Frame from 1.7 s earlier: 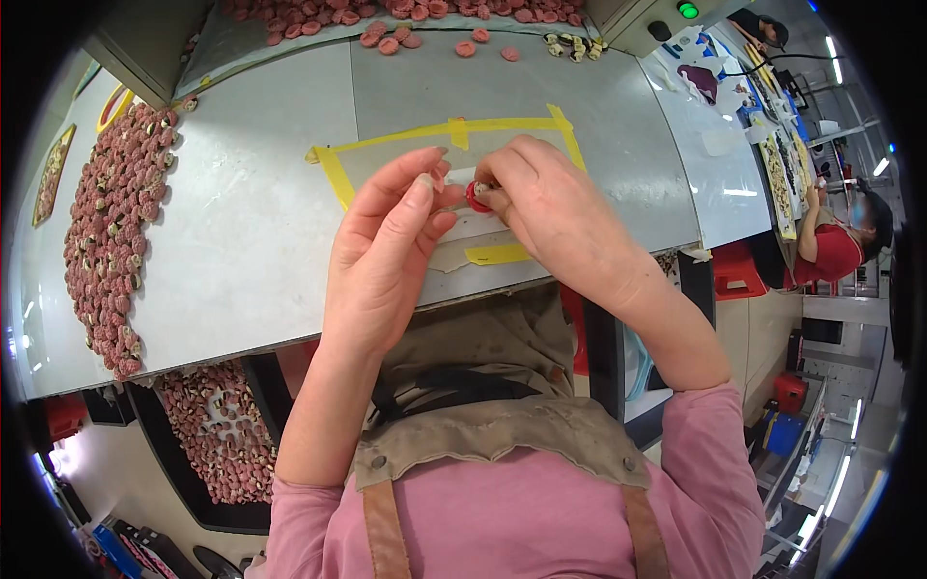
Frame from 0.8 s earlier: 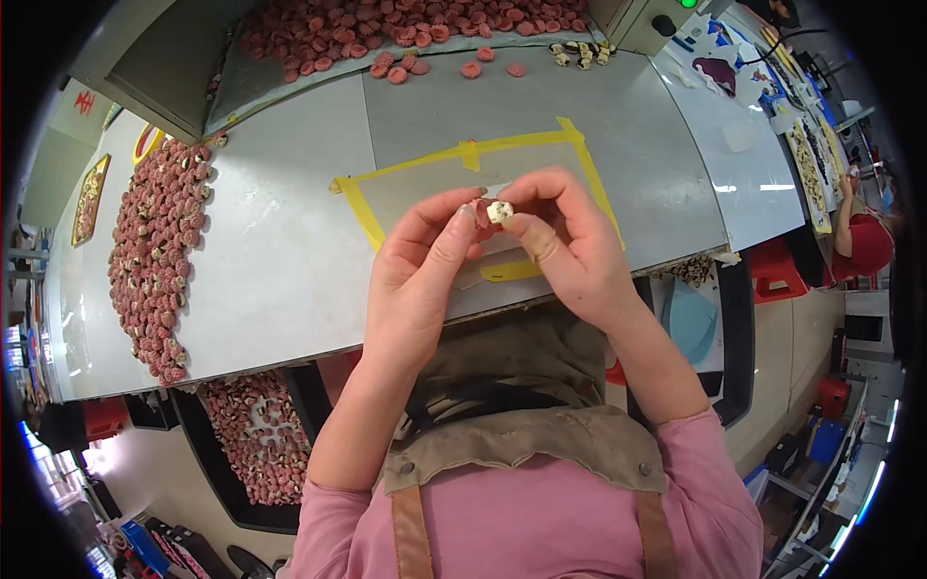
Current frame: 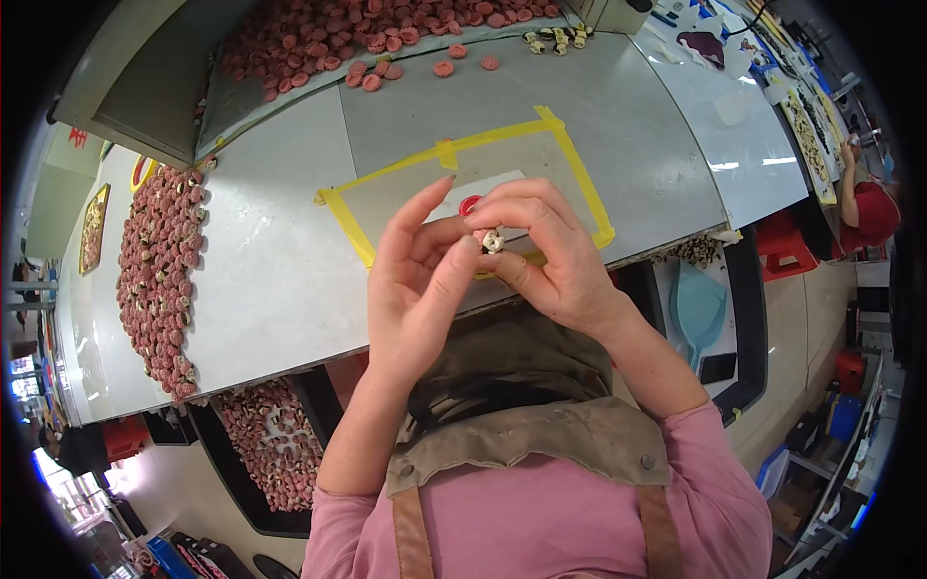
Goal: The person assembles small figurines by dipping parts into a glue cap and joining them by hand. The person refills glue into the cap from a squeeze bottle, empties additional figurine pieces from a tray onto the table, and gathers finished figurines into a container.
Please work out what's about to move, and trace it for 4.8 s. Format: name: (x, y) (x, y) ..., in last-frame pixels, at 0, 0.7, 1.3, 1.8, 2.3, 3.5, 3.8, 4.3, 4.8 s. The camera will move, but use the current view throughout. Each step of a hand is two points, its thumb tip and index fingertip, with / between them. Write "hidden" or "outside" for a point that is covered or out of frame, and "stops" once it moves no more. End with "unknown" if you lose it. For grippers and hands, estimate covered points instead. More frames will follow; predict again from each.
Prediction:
pink figurine cap: (490, 62) (490, 62) (490, 62) (445, 62) (406, 199) (419, 210) (437, 216) (446, 220) (455, 245)
cream and black figurine piece: hidden hidden hidden (541, 76) (533, 161) (473, 216) (474, 205) (453, 223) (468, 249)
left hand: (473, 246)/(446, 183) (332, 185)/(328, 159) (366, 106)/(369, 74) (431, 88)/(439, 73) (373, 203)/(401, 175) (400, 222)/(410, 190) (418, 224)/(435, 194) (432, 227)/(439, 197) (478, 264)/(433, 200)
right hand: (480, 269)/(480, 221) (538, 240)/(541, 192) (591, 127)/(581, 96) (549, 85)/(542, 70) (549, 169)/(534, 155) (493, 220)/(479, 203) (488, 215)/(475, 200) (460, 233)/(457, 208) (468, 260)/(462, 225)

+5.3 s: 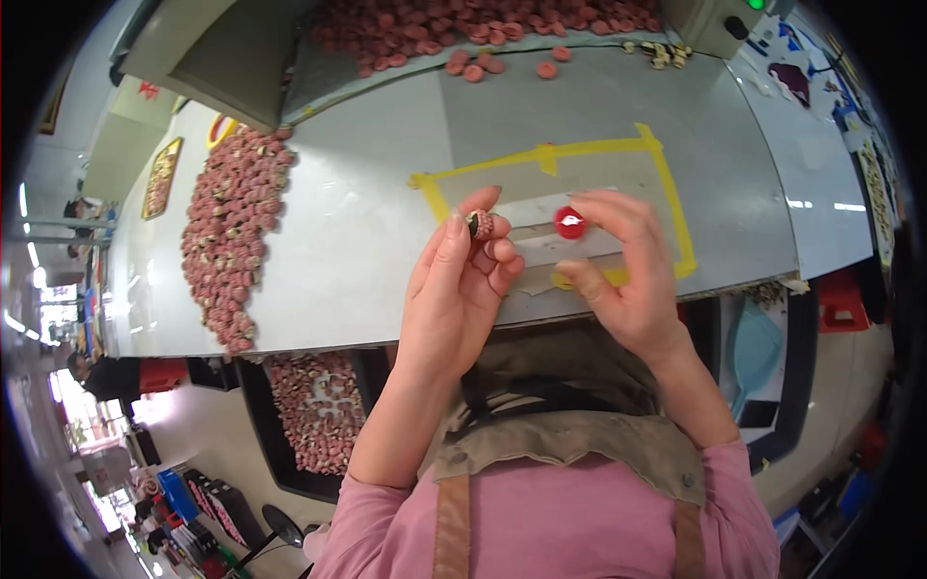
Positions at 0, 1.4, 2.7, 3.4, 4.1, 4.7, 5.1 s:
pink figurine cap: (472, 72) (504, 67) hidden (505, 215) (504, 219) (543, 219) (553, 218)
cream and black figurine piece: hidden hidden (641, 178) (566, 225) (563, 228) (585, 216) (562, 220)
left hand: (455, 221)/(488, 194) (511, 82)/(511, 64) (490, 203)/(510, 173) (498, 228)/(506, 184) (483, 222)/(499, 183) (525, 226)/(539, 198) (541, 232)/(545, 201)
right hand: (566, 261)/(577, 215) (663, 83)/(665, 60) (658, 191)/(645, 172) (584, 233)/(571, 215) (582, 233)/(572, 216) (593, 231)/(585, 205) (572, 239)/(570, 211)

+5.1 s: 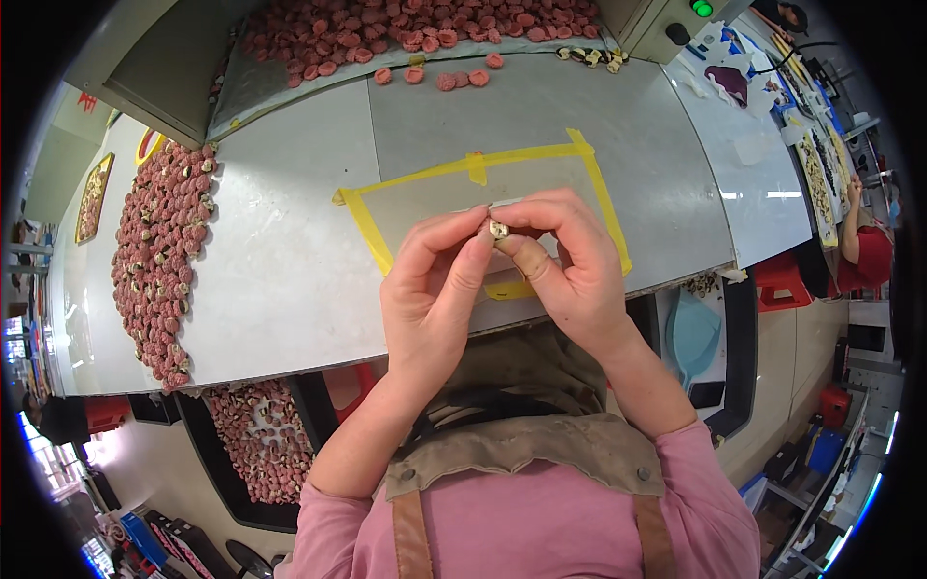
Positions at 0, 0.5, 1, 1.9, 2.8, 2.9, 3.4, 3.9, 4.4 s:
translucent glue squeeze bottle: (752, 148) (752, 148) (752, 148) (752, 148) (762, 160) (744, 160) (580, 244) (568, 231) (658, 171)
pink figurine cap: (490, 229) (501, 257) (409, 239) hidden hidden hidden hidden hidden hidden
cream and black figurine piece: (498, 230) (513, 260) (397, 240) hidden hidden hidden hidden hidden hidden
left hand: (477, 243)/(480, 211) (509, 270)/(471, 190) (377, 240)/(405, 206) (228, 163)/(226, 130) (417, 103)/(429, 93) (415, 98)/(422, 91) (409, 117)/(411, 107) (411, 116)/(411, 105) (411, 109)/(413, 99)
right hand: (508, 249)/(506, 221) (502, 277)/(503, 240) (523, 275)/(535, 227) (593, 258)/(597, 236) (747, 152)/(751, 153) (729, 159)/(729, 151) (579, 277)/(588, 226) (567, 265)/(583, 218) (641, 199)/(651, 164)

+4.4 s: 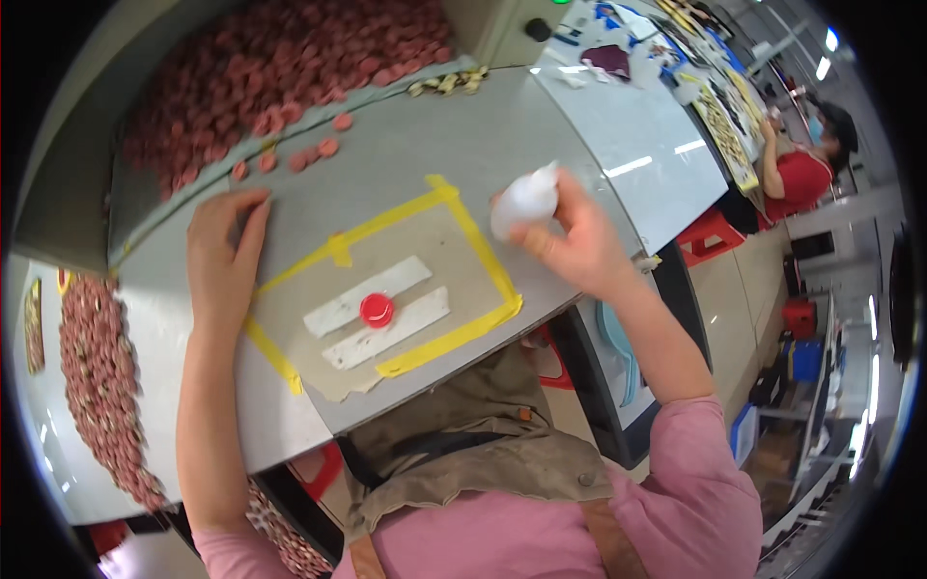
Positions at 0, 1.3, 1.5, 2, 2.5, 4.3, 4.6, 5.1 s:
translucent glue squeeze bottle: (526, 201) (622, 120) stops
cream and black figurine piece: hidden hidden hidden (430, 168) (431, 179) (456, 170) (445, 169) (455, 179)
left hand: (260, 209)/(260, 197) (263, 220)/(257, 184) (260, 221)/(254, 183) (255, 213)/(254, 177) (289, 194)/(287, 183) (248, 415)/(238, 373) (262, 391)/(261, 357) (277, 366)/(294, 324)
right hand: (514, 236)/(521, 191) (467, 97)/(466, 75) (420, 89)/(415, 74) (436, 175)/(434, 161) (438, 185)/(435, 166) (468, 165)/(462, 149) (461, 162)/(455, 152) (473, 170)/(467, 161)

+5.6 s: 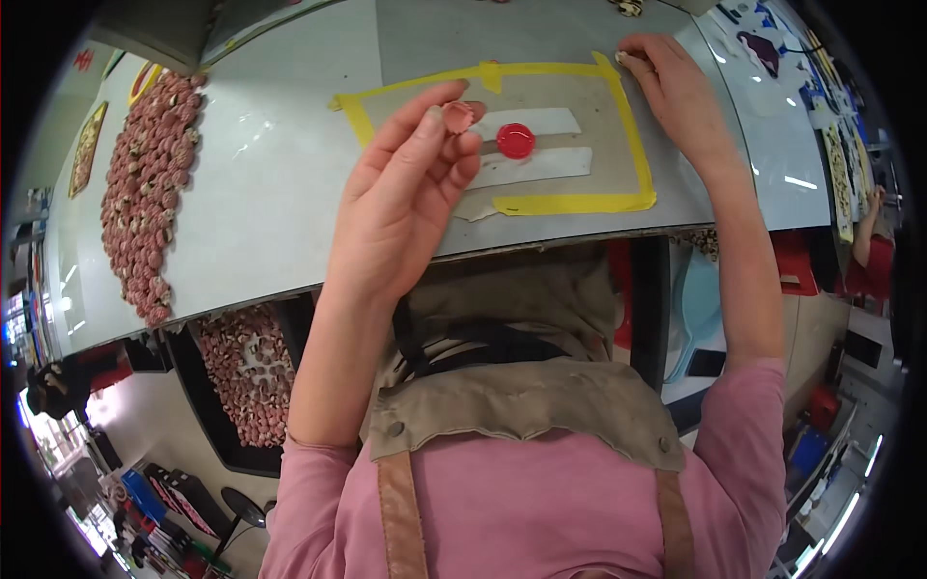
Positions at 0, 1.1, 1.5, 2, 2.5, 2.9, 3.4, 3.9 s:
pink figurine cap: (458, 116) (491, 142) (484, 152) (504, 186) hidden hidden hidden hidden
cream and black figurine piece: (621, 56) (521, 138) (493, 157) (515, 191) hidden hidden hidden hidden
pink figurine cap: outside outside outside outside outside outside (408, 44) (450, 133)
cream and black figurine piece: hidden hidden hidden hidden hidden hidden (607, 32) (585, 106)
left hand: (419, 125)/(448, 90) (470, 157)/(482, 130) (469, 175)/(466, 140) (519, 204)/(470, 115) (330, 100)/(328, 79) (295, 47)/(294, 12) (343, 53)/(347, 38) (431, 141)/(448, 105)
right hand: (628, 59)/(624, 46) (541, 150)/(529, 119) (505, 170)/(510, 139) (506, 206)/(507, 169) (596, 185)/(607, 144) (652, 109)/(653, 76) (608, 42)/(615, 30) (590, 119)/(588, 99)

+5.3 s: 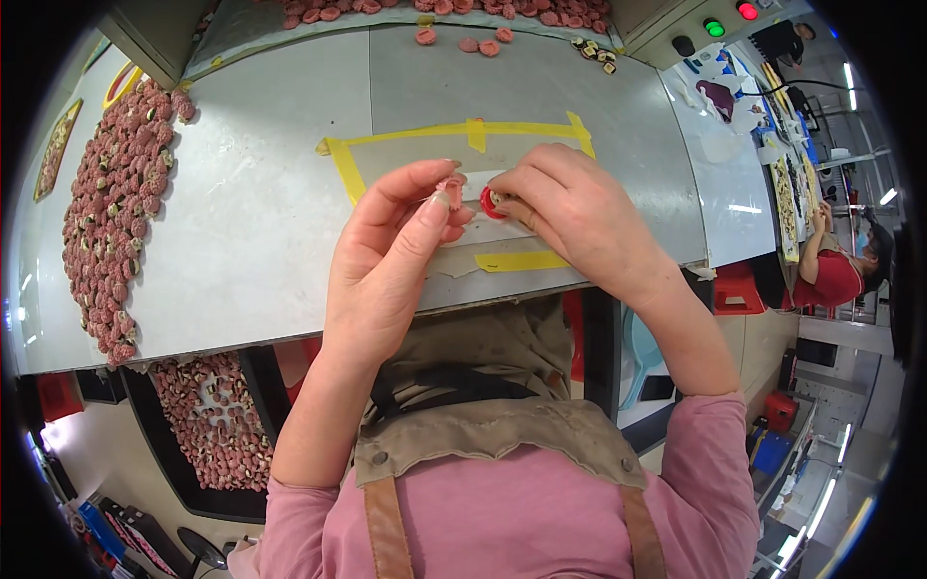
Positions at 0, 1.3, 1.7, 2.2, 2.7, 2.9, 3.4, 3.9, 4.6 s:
pink figurine cap: (450, 193) (505, 219) (493, 243) hidden hidden hidden (201, 89) stops
cream and black figurine piece: (495, 198) (505, 225) (497, 248) hidden hidden hidden (197, 92) stops
pink figurine cap: (426, 36) (426, 36) (426, 36) (426, 36) (426, 36) (426, 36) (431, 92) (440, 184) (453, 198)
cream and black figurine piece: hidden hidden hidden hidden hidden hidden hidden (579, 177) (506, 200)
left hand: (433, 205)/(446, 166) (475, 228)/(486, 194) (504, 266)/(474, 175) (384, 197)/(385, 151) (211, 90)/(202, 84) (215, 88)/(207, 78) (411, 50)/(412, 35) (423, 188)/(436, 148) (435, 204)/(455, 167)
right hand: (509, 208)/(508, 189) (499, 246)/(515, 200) (487, 258)/(497, 222) (532, 217)/(537, 188) (582, 51)/(588, 40) (581, 71)/(588, 63) (585, 171)/(575, 151) (589, 192)/(584, 168) (523, 207)/(522, 189)

